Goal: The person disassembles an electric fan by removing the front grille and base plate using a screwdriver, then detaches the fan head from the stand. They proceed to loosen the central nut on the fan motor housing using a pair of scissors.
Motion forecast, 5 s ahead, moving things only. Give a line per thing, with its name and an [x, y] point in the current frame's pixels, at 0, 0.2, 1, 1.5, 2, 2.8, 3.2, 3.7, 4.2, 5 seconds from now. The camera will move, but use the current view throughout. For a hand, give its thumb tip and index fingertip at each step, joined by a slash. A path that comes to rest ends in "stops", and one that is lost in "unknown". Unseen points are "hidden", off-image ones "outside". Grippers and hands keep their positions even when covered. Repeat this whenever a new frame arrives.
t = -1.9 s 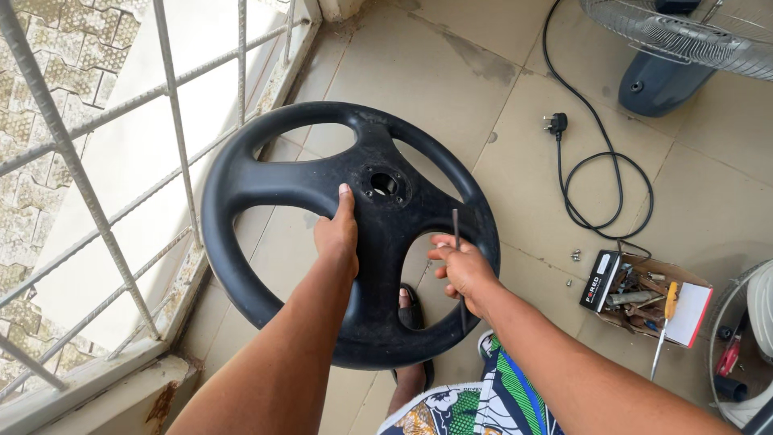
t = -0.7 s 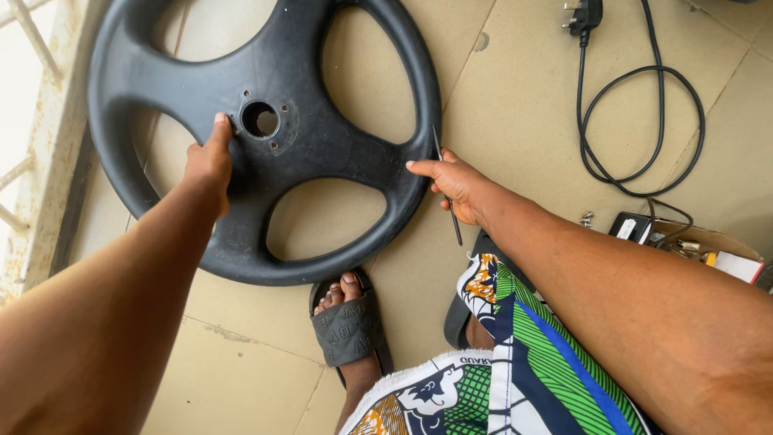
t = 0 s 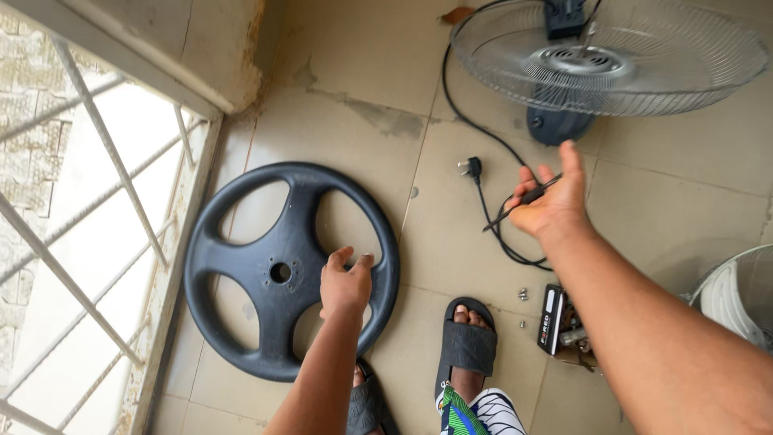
fan motor head with wire grille and cord: [577, 70] [577, 70] [481, 186] [445, 324] [519, 384] [410, 316] [389, 302] [393, 288] [396, 282] [414, 300]
thin dark screwdriver shaft: [524, 202] [598, 152] [512, 311] hidden hidden [535, 338] hidden hidden hidden [459, 357]
left hand: [368, 254]/[347, 248] [409, 232]/[389, 224] [411, 256]/[399, 258] outside outside [269, 320]/[268, 330] [282, 324]/[249, 343] [378, 280]/[351, 287] [393, 290]/[362, 275] [461, 325]/[466, 321]
right hand: [567, 141]/[537, 164] [701, 75]/[641, 122] [537, 242]/[539, 246] [490, 396]/[499, 406] outside [467, 360]/[543, 326] [399, 340]/[484, 286] [383, 324]/[434, 268] [389, 310]/[432, 259] [481, 357]/[463, 325]

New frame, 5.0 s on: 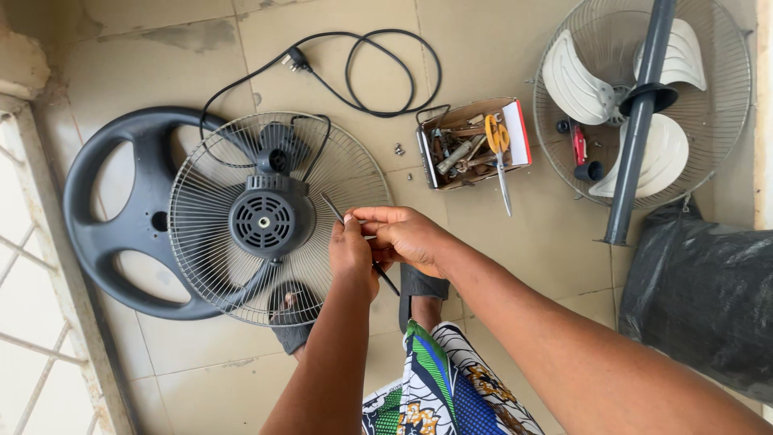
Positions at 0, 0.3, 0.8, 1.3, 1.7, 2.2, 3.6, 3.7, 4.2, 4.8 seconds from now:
thin dark screwdriver shaft: [360, 244] [399, 231] [409, 221] [403, 203] [364, 232] [282, 285] [326, 308] [324, 299] [329, 280] [315, 297]
yellow-handled scissors: [500, 155] [500, 155] [485, 145] [489, 140] [463, 139] [303, 285] [338, 298] [339, 289] [335, 268] [321, 264]
left hand: [350, 217]/[359, 211] [395, 208]/[408, 207] [410, 202]/[419, 202] [422, 212]/[422, 204] [381, 245]/[379, 234] [325, 290]/[313, 260] [345, 282]/[331, 288] [341, 274]/[328, 279] [338, 256]/[330, 252] [319, 274]/[322, 272]
right hand: [371, 234]/[349, 215] [436, 207]/[427, 198] [483, 197]/[509, 180] [490, 184]/[479, 187] [465, 199]/[453, 198] [354, 272]/[348, 270] [348, 219]/[336, 243] [336, 249]/[339, 269] [350, 273]/[344, 272] [334, 258]/[333, 268]

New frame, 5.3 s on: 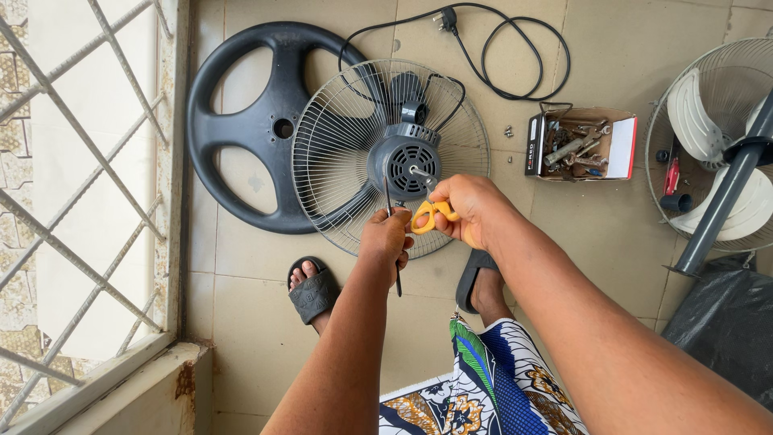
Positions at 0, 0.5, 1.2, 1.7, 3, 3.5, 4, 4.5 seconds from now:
thin dark screwdriver shaft: [393, 233] [391, 234] [420, 235] [423, 239] [369, 225] [374, 227] [424, 189] [424, 188]
yellow-handled scissors: [434, 205] [438, 180] hidden hidden [399, 222] [344, 197] [410, 247] [412, 243]
left hand: [408, 212]/[406, 213] [405, 211]/[404, 212] [420, 169]/[423, 188] [424, 181]/[425, 190] [359, 197]/[384, 202] [375, 200]/[391, 211] [408, 185]/[411, 207] [412, 192]/[410, 199]
right hand: [434, 191]/[430, 198] [464, 197]/[455, 189] [423, 181]/[424, 180] [419, 183]/[426, 188] [384, 232]/[389, 213] [360, 243]/[363, 232] [430, 197]/[431, 202] [428, 185]/[428, 195]

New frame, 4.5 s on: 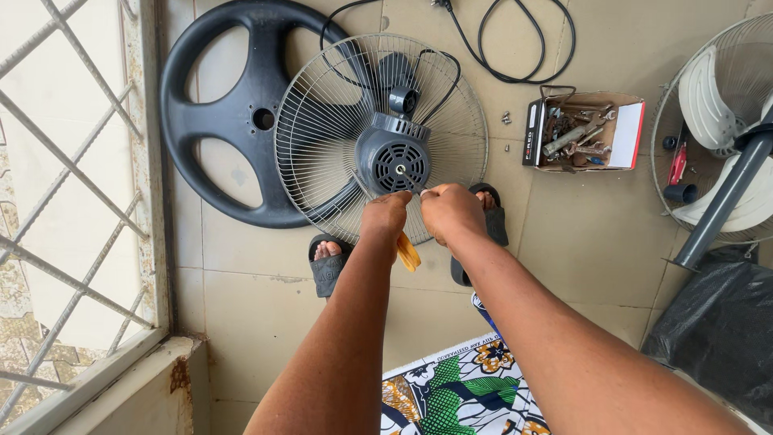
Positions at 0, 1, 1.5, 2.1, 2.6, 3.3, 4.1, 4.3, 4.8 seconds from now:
thin dark screwdriver shaft: [419, 193] hidden hidden [417, 189] [419, 176] [406, 207] [427, 178] [438, 163] [436, 153]
yellow-handled scissors: [407, 249] [400, 246] [398, 242] [407, 233] [399, 244] [420, 220] [531, 188] [548, 155] [559, 128]
left hand: [407, 194]/[406, 199] [396, 192]/[395, 197] [392, 190]/[393, 203] [405, 172]/[413, 189] [396, 185]/[407, 203] [407, 162]/[415, 177] [427, 164]/[440, 175] [432, 155]/[445, 161] [430, 145]/[440, 153]
right hand: [424, 191]/[424, 199] [411, 182]/[424, 180] [416, 168]/[409, 166] [424, 182]/[418, 201] [428, 187]/[444, 190] [426, 212]/[420, 231] [547, 196]/[556, 192] [564, 163]/[572, 159] [565, 131]/[576, 124]

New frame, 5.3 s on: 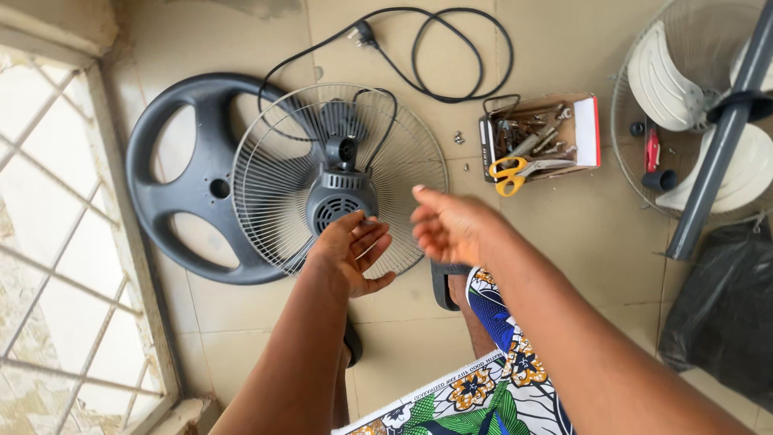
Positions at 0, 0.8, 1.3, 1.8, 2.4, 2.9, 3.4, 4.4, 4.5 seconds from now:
thin dark screwdriver shaft: [368, 221] [357, 233] [350, 240] [351, 238] [344, 237] [345, 233] [347, 238] [353, 234] [353, 234]
left hand: [360, 215]/[373, 223] [361, 233]/[364, 241] [354, 233]/[374, 248] [359, 236]/[375, 246] [354, 231]/[374, 241] [360, 233]/[374, 245] [356, 231]/[374, 242] [348, 222]/[365, 238] [358, 223]/[363, 235]
right hand: [421, 193]/[421, 218] [368, 266]/[375, 275] [368, 238]/[364, 254] [367, 247]/[368, 265] [355, 242]/[355, 267] [365, 245]/[359, 266] [358, 239]/[359, 256] [360, 235]/[377, 244] [356, 238]/[373, 232]

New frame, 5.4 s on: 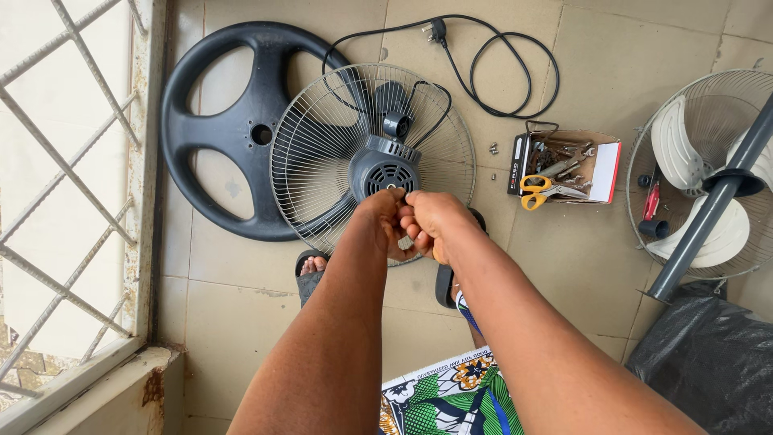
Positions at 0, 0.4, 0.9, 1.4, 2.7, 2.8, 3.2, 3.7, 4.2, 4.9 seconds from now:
left hand: [402, 188]/[410, 203] [401, 185]/[404, 200] [406, 186]/[399, 207] [398, 190]/[401, 217] [394, 186]/[409, 200] [393, 194]/[408, 200] [411, 192]/[410, 212] [401, 183]/[397, 205] [395, 191]/[405, 202] [401, 179]/[407, 198]
right hand: [407, 194]/[407, 215] [409, 203]/[422, 213] [403, 203]/[412, 197] [399, 207]/[416, 221] [411, 199]/[411, 195] [418, 199]/[419, 185] [408, 216]/[405, 215] [406, 207]/[403, 202] [412, 207]/[415, 205] [413, 192]/[415, 188]

